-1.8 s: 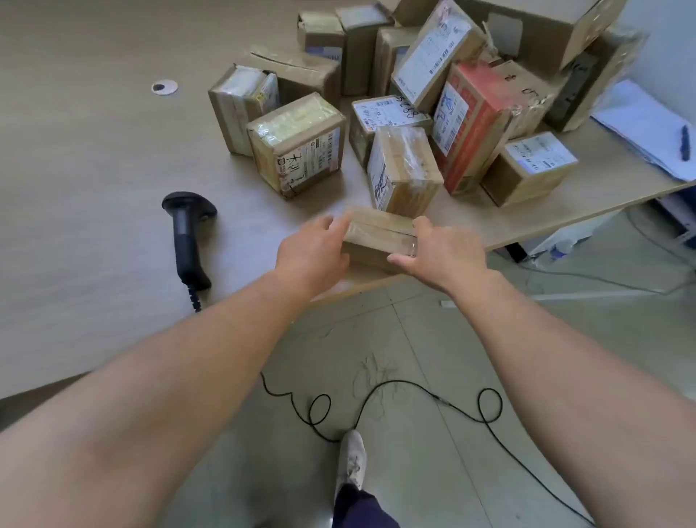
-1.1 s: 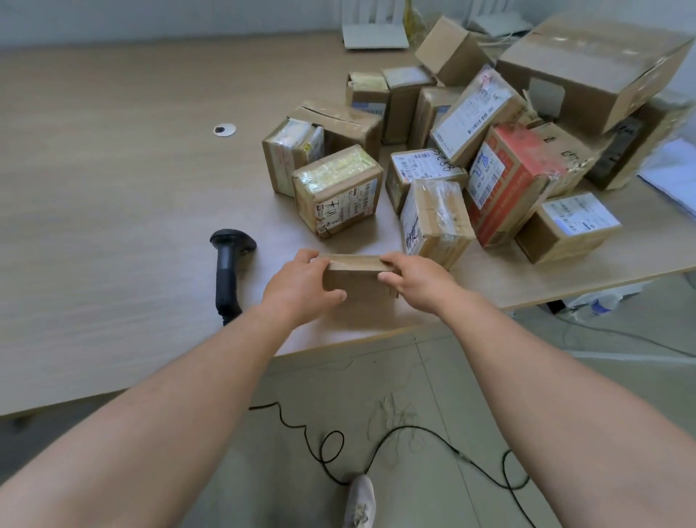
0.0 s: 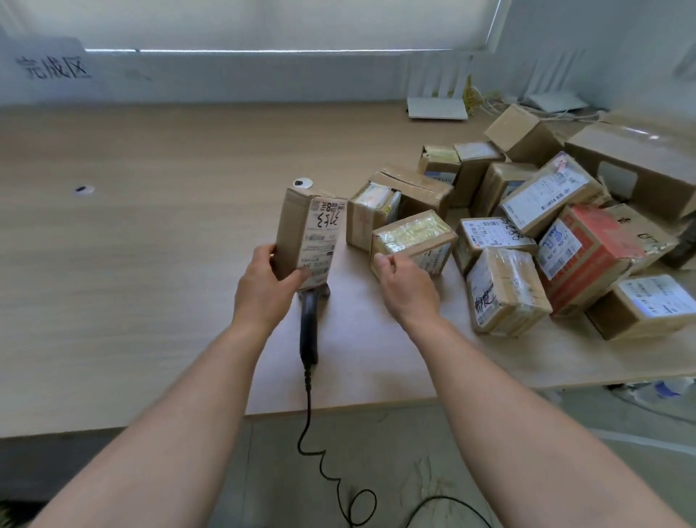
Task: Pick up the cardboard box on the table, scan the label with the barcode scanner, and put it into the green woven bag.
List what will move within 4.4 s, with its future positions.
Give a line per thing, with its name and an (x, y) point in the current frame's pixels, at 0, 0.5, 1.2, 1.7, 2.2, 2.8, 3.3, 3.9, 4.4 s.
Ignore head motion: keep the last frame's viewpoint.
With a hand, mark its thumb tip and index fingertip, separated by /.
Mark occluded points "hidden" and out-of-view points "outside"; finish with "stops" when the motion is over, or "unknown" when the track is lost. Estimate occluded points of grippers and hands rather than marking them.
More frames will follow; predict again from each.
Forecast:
slim cardboard box marked 3753: (309, 237) (228, 247) (220, 249) (202, 239) (177, 221) (181, 225) (132, 230) outside outside
black barcode scanner: (310, 319) (311, 315) (312, 301) (262, 286) (213, 299) (205, 298) (194, 279) outside outside
left hand: (303, 265)/(281, 244) (221, 274)/(205, 254) (215, 278)/(198, 260) (200, 268)/(184, 252) (174, 254)/(166, 238) (177, 257)/(167, 239) (144, 269)/(114, 251) outside unknown
right hand: (380, 250)/(383, 262) (295, 291)/(332, 270) (293, 283)/(314, 259) (243, 290)/(255, 227) (200, 308)/(207, 235) (190, 310)/(205, 228) (180, 292)/(187, 206) outside outside

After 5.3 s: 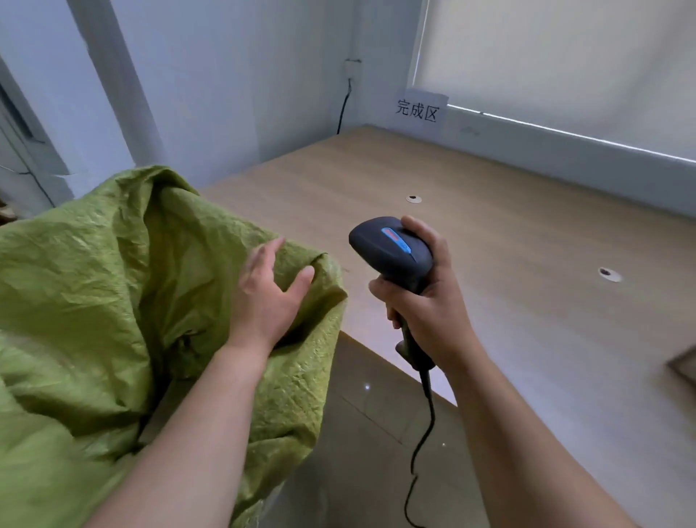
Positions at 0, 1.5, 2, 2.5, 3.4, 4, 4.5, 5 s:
black barcode scanner: (401, 279) outside outside outside outside outside outside outside
cardboard box with yellow tape: hidden outside outside outside outside outside outside (605, 288)
left hand: (308, 265)/(282, 233) outside outside outside outside outside outside (618, 331)/(626, 259)
right hand: (375, 287)/(398, 223) outside outside outside outside outside outside outside

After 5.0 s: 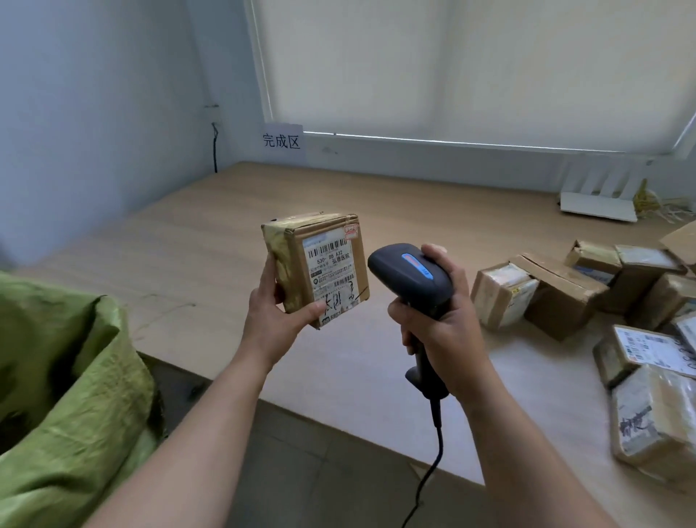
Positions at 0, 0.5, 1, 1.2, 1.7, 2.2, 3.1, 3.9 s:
black barcode scanner: (420, 306) (136, 290) outside outside outside (133, 308) outside (629, 332)
cardboard box with yellow tape: (316, 268) (4, 247) outside outside outside outside hidden hidden
left hand: (323, 300)/(288, 242) (25, 293)/outside outside outside outside (51, 295)/(26, 261) (522, 375)/(504, 316) (538, 295)/(531, 258)
right hand: (389, 310)/(418, 250) (114, 301)/(122, 225) outside outside outside (117, 315)/(115, 253) (626, 442)/outside (592, 318)/(647, 279)

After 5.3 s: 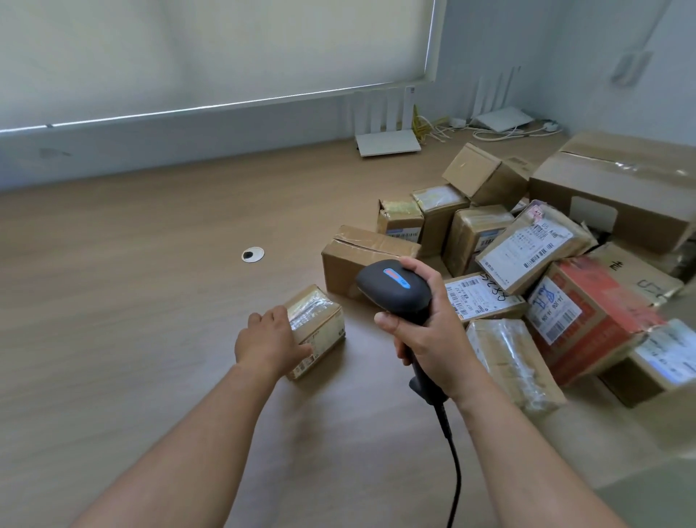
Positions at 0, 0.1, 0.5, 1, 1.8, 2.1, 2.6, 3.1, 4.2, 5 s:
black barcode scanner: (406, 319) (411, 319) (416, 323) (418, 333) (413, 357) (418, 359) (428, 365) (376, 400) hidden hidden
small cardboard box with white tape: (311, 330) (311, 330) (307, 328) (295, 262) (278, 250) (278, 252) (291, 264) (227, 337) hidden hidden
left hand: (312, 342)/(283, 316) (306, 344)/(284, 317) (301, 355)/(284, 306) (295, 306)/(257, 259) (297, 301)/(241, 246) (297, 303)/(238, 250) (292, 312)/(252, 268) (240, 394)/(179, 345) unknown
right hand: (378, 317)/(397, 261) (383, 317)/(404, 260) (387, 322)/(405, 263) (387, 337)/(402, 270) (381, 367)/(391, 294) (385, 368)/(394, 295) (393, 372)/(404, 296) (340, 416)/(345, 333) unknown

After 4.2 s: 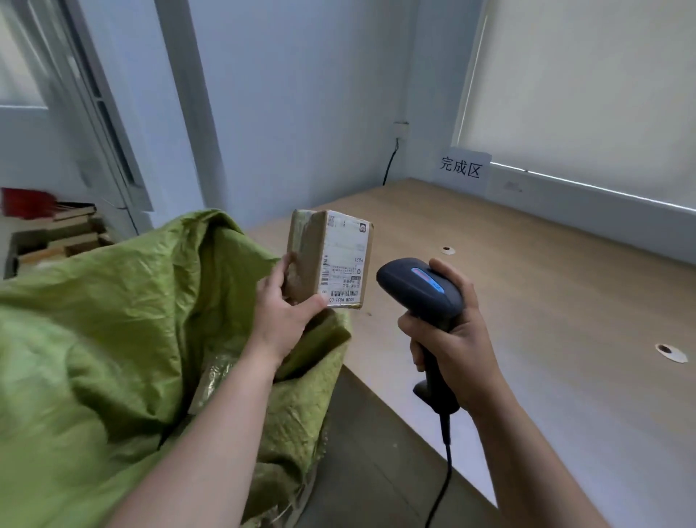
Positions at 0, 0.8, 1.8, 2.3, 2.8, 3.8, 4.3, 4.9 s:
black barcode scanner: (428, 320) (362, 308) outside hidden hidden hidden hidden hidden
small cardboard box with white tape: (328, 258) (197, 361) stops
left hand: (328, 293)/(294, 250) (247, 283)/(231, 253) outside outside outside outside outside outside
right hand: (403, 326)/(424, 267) (341, 312)/(358, 260) outside unknown

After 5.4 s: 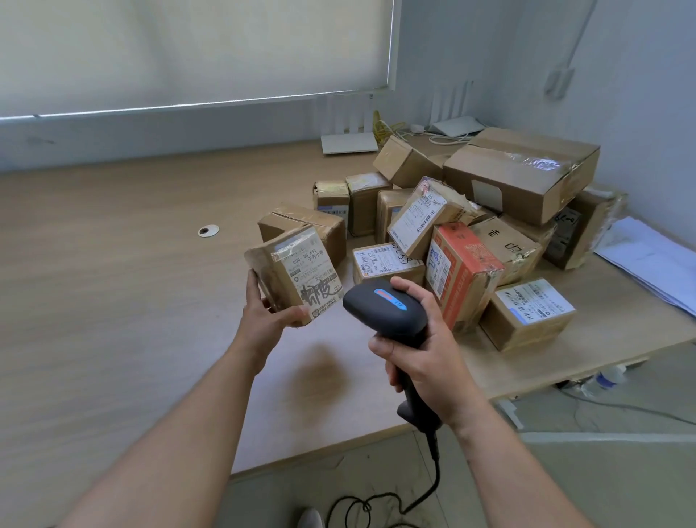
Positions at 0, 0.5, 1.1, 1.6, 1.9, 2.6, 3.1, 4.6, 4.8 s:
black barcode scanner: (399, 342) (408, 351) (401, 364) (267, 390) (79, 443) hidden hidden (183, 352) (292, 310)
clear-taped cardboard box with black handwriting: (296, 274) (299, 277) (279, 286) (141, 322) outside hidden hidden hidden hidden
left hand: (310, 313)/(260, 264) (307, 315)/(259, 262) (295, 329)/(234, 269) (170, 367)/(86, 300) outside unknown
right hand: (371, 343)/(387, 283) (379, 353)/(396, 294) (369, 366)/(386, 301) (234, 394)/(238, 321) (46, 453)/(22, 366) unknown

